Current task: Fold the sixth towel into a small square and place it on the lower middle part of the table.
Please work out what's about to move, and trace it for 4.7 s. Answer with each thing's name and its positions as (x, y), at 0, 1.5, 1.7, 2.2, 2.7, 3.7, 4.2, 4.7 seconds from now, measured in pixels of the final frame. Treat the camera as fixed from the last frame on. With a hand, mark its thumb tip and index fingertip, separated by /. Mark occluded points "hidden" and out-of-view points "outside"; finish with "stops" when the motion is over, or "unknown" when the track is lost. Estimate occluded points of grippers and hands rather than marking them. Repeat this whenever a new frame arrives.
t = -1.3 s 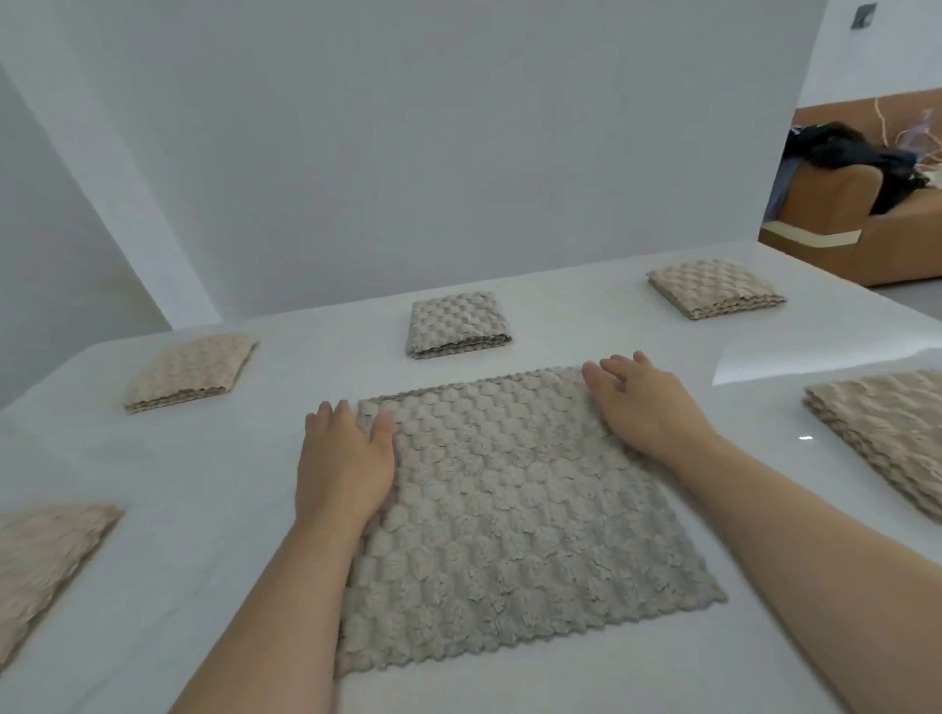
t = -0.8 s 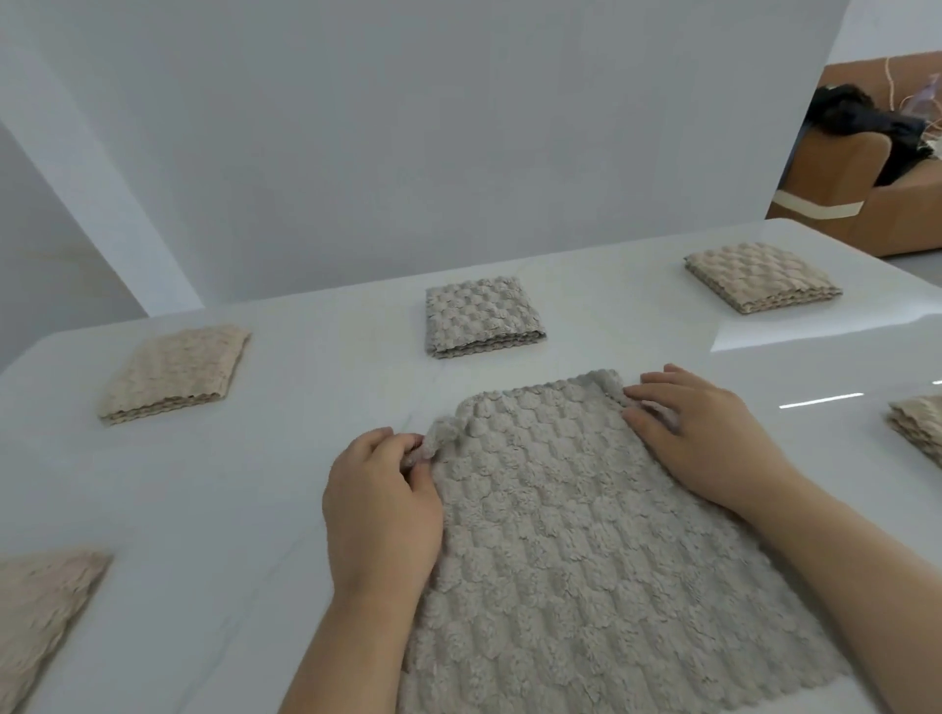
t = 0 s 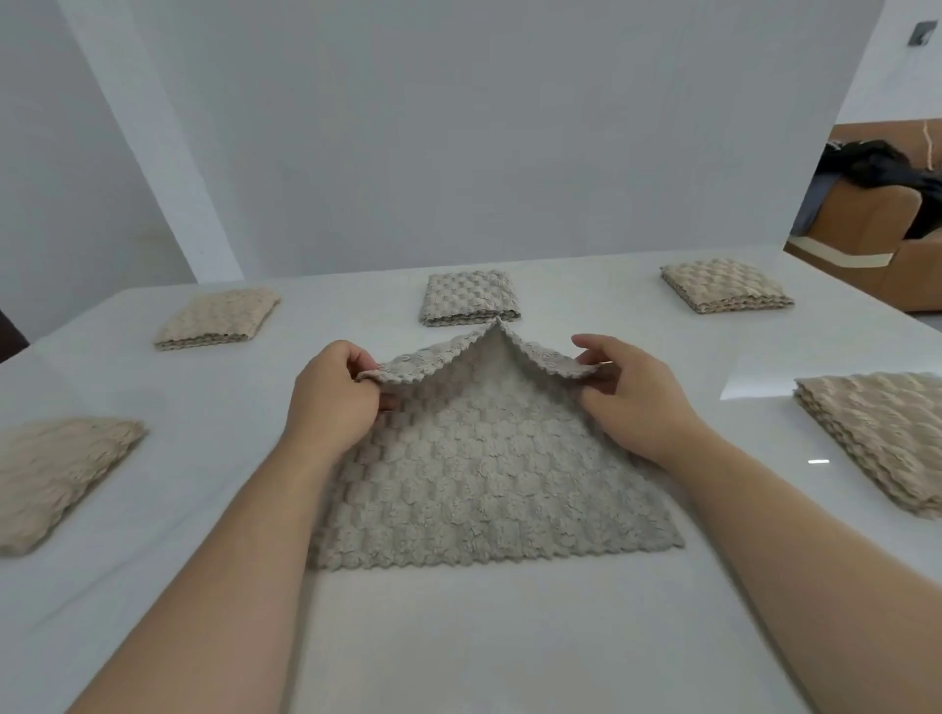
taupe-grey textured towel: (496, 456) (492, 409) (492, 407) (494, 411) (497, 411) (499, 409) (500, 409) (521, 401)
left hand: (359, 383)/(376, 374) (417, 414)/(403, 391) (416, 414)/(408, 391) (416, 429)/(406, 401) (462, 371)/(456, 339) (427, 385)/(387, 367) (503, 388)/(487, 348) (529, 411)/(498, 367)
right hand: (590, 388)/(572, 341) (601, 382)/(579, 367) (613, 386)/(581, 371) (601, 408)/(576, 393) (539, 368)/(544, 350) (571, 374)/(589, 352) (593, 374)/(627, 370) (592, 315)/(609, 310)

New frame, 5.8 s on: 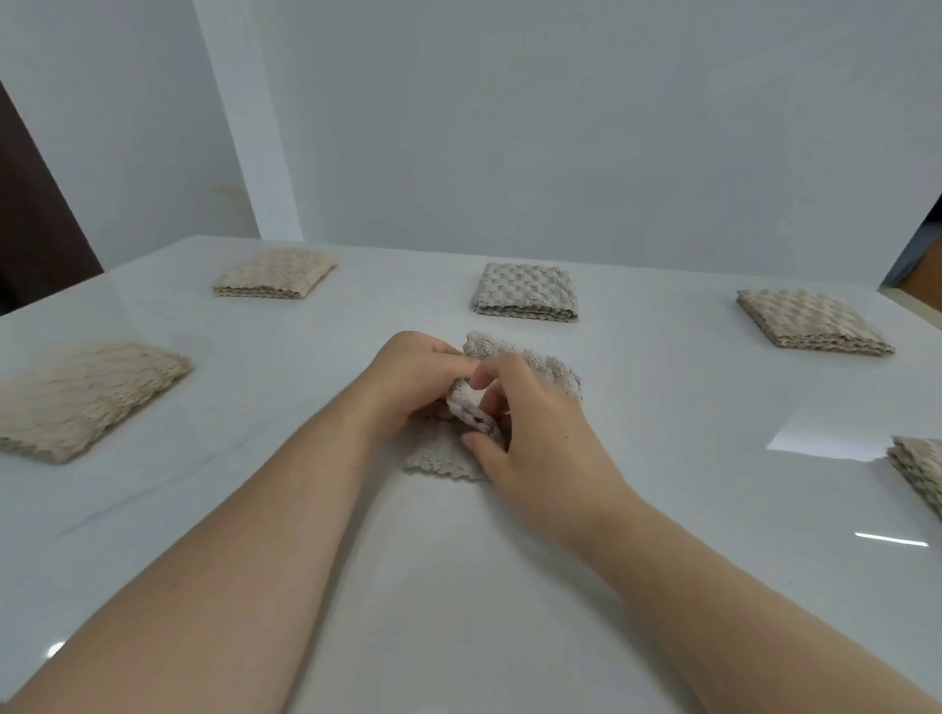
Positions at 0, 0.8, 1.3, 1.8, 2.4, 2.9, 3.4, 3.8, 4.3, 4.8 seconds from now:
taupe-grey textured towel: (497, 400) (494, 401) (490, 410) (500, 418) (506, 428) (504, 433) (511, 436) (524, 442) stops
left hand: (485, 381)/(475, 384) (462, 345)/(444, 380) (468, 371)/(464, 372) (467, 346)/(480, 332) (472, 330)/(475, 338) (462, 345)/(457, 348) (468, 354)/(463, 356) (517, 379)/(503, 358) (515, 395)/(502, 363) (510, 404)/(498, 369)
right hand: (472, 434)/(474, 388) (465, 446)/(444, 445) (468, 425)/(458, 425) (576, 352)/(571, 366) (564, 357)/(593, 399) (568, 359)/(580, 362) (552, 388)/(573, 368) (544, 398)/(539, 371) (546, 420)/(557, 383) (544, 427)/(559, 383)

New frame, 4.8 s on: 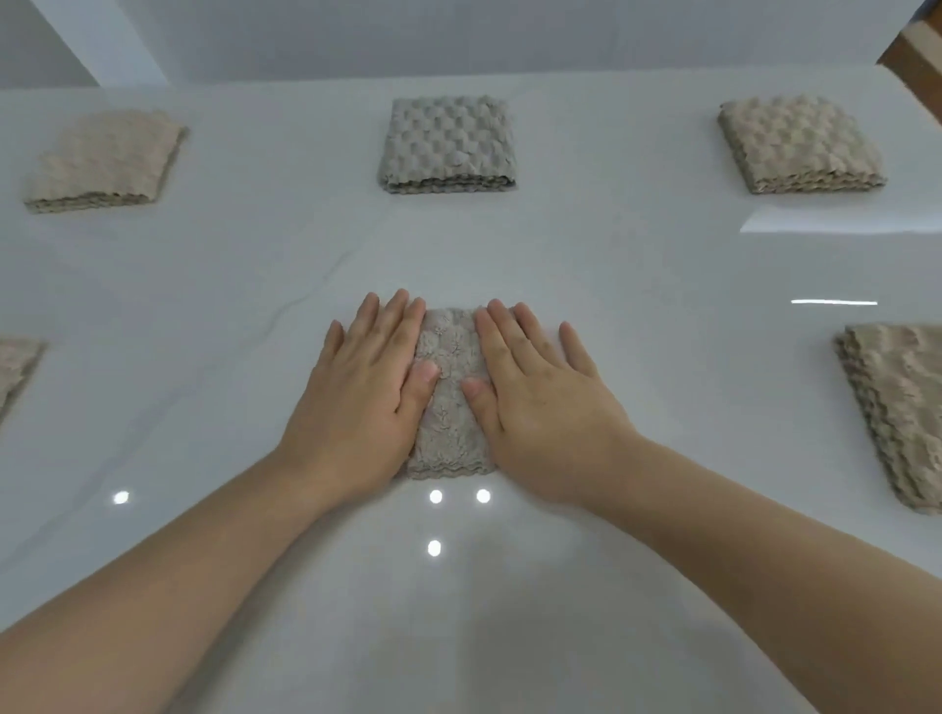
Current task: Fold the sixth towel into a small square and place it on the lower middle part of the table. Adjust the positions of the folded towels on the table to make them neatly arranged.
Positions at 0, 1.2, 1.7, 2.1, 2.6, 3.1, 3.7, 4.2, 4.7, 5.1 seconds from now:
taupe-grey textured towel: (450, 392) (432, 378) (435, 370) stops
left hand: (429, 360)/(415, 298) (399, 435)/(403, 315) (399, 252)/(398, 185) (375, 127)/(378, 133) (383, 168)/(385, 148) (387, 168)/(384, 152) (399, 145)/(393, 153) (377, 120)/(369, 97) (437, 134)/(432, 110) (438, 129)/(418, 101)
right hand: (472, 378)/(489, 307) (465, 420)/(476, 328) (497, 245)/(493, 211) (470, 156)/(466, 131) (424, 170)/(428, 173) (404, 129)/(415, 145) (409, 162)/(413, 172) (460, 126)/(464, 118) (469, 135)/(484, 111) (465, 133)/(483, 105)

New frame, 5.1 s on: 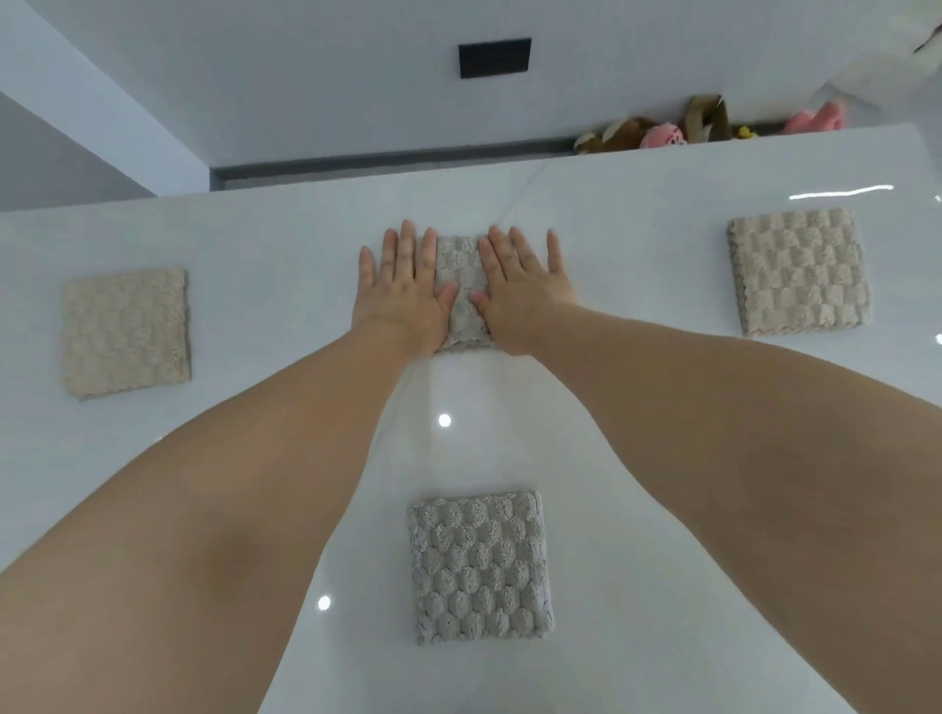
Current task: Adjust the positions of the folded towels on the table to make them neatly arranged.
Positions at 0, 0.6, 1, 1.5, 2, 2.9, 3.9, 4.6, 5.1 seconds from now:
beige textured towel: (860, 577) (860, 577) (860, 577) (860, 577) (860, 577) (860, 577) (860, 577) (886, 568) (903, 580)
left hand: (448, 278)/(421, 229) (600, 564)/(582, 491) (814, 591)/(792, 515) (872, 552)/(827, 491) (856, 550)/(807, 489) (802, 258)/(762, 217) (780, 332)/(720, 284) (861, 615)/(830, 506) (855, 632)/(868, 563)
right hand: (476, 283)/(490, 231) (682, 535)/(691, 473) (910, 574)/(918, 507) (895, 546)/(885, 485) (890, 542)/(891, 481) (825, 253)/(825, 212) (902, 335)/(897, 275) (919, 617)/(909, 502) (939, 631)/(921, 567)

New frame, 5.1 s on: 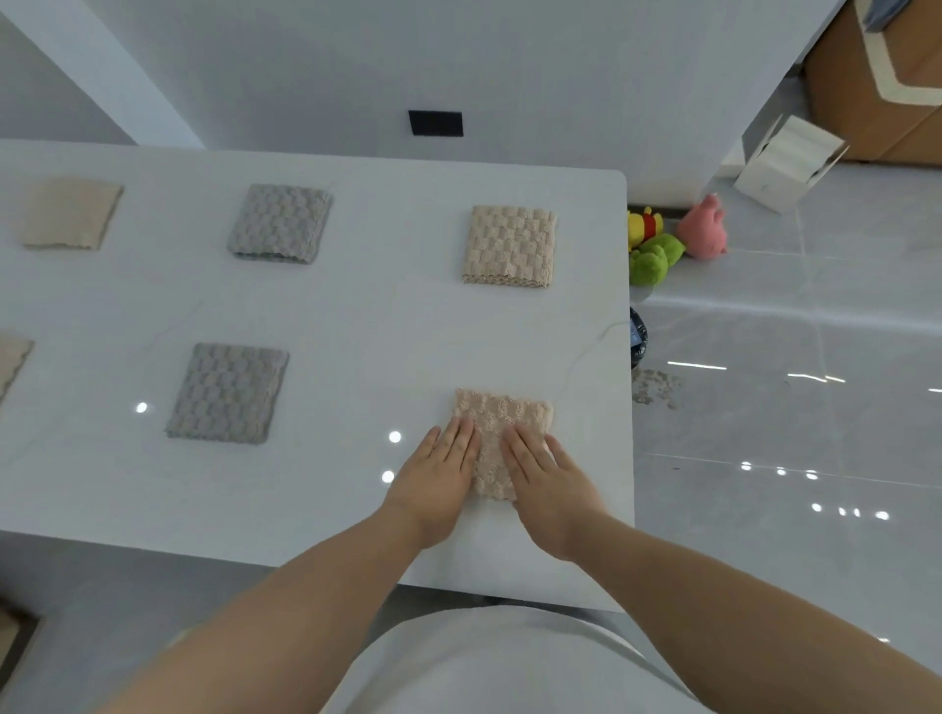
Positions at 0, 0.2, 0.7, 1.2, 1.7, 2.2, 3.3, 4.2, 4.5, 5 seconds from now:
left hand: (457, 476)/(474, 425) (457, 459)/(474, 408) (462, 417)/(457, 431) (468, 386)/(460, 376) (467, 386)/(461, 378) (477, 461)/(482, 384) (511, 259)/(502, 205) (437, 333)/(414, 267) (323, 422)/(296, 351) (204, 412)/(208, 335)
right hand: (518, 487)/(508, 433) (525, 470)/(515, 415) (535, 422)/(551, 422) (547, 396)/(560, 385) (533, 393)/(548, 385) (517, 461)/(532, 393) (519, 264)/(533, 212) (485, 314)/(497, 269) (397, 393)/(397, 346) (272, 408)/(285, 353)

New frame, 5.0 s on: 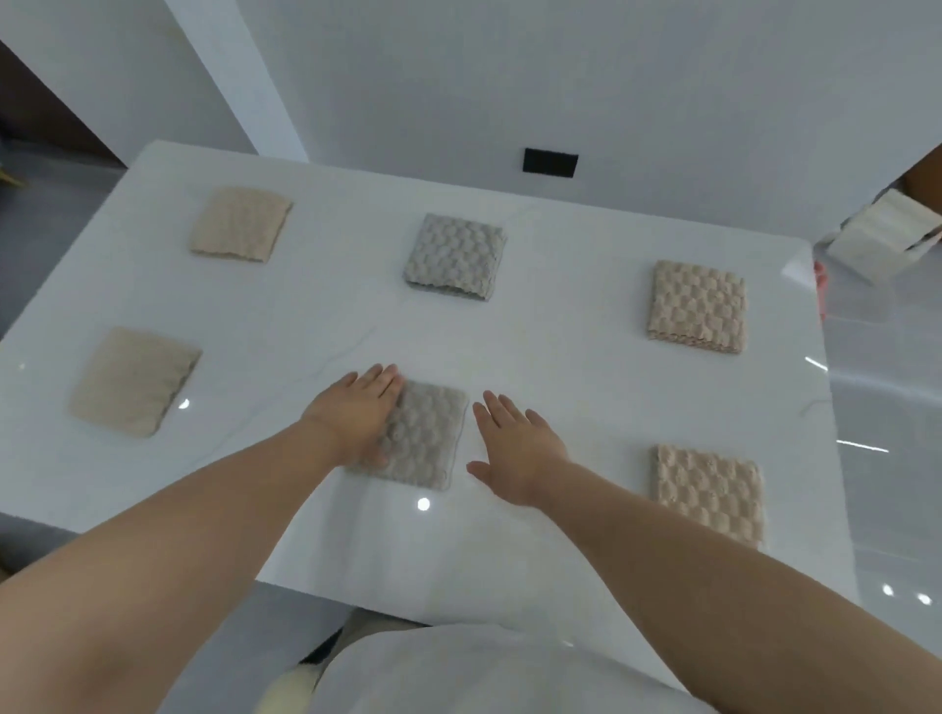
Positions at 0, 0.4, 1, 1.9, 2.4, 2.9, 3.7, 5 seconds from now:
taupe-grey textured towel: (412, 433) (404, 429) (391, 424) (304, 395) stops
left hand: (392, 450)/(400, 367) (387, 461)/(415, 370) (339, 460)/(351, 371) (95, 395)/(118, 324) (102, 405)/(131, 335) (88, 405)/(124, 339) (156, 251)/(170, 211) (215, 231)/(229, 192)
right hand: (471, 456)/(479, 396) (422, 463)/(446, 391) (434, 447)/(435, 378) (139, 398)/(168, 346) (138, 401)/(173, 345) (115, 415)/(148, 353) (194, 268)/(222, 234) (244, 224)/(258, 198)

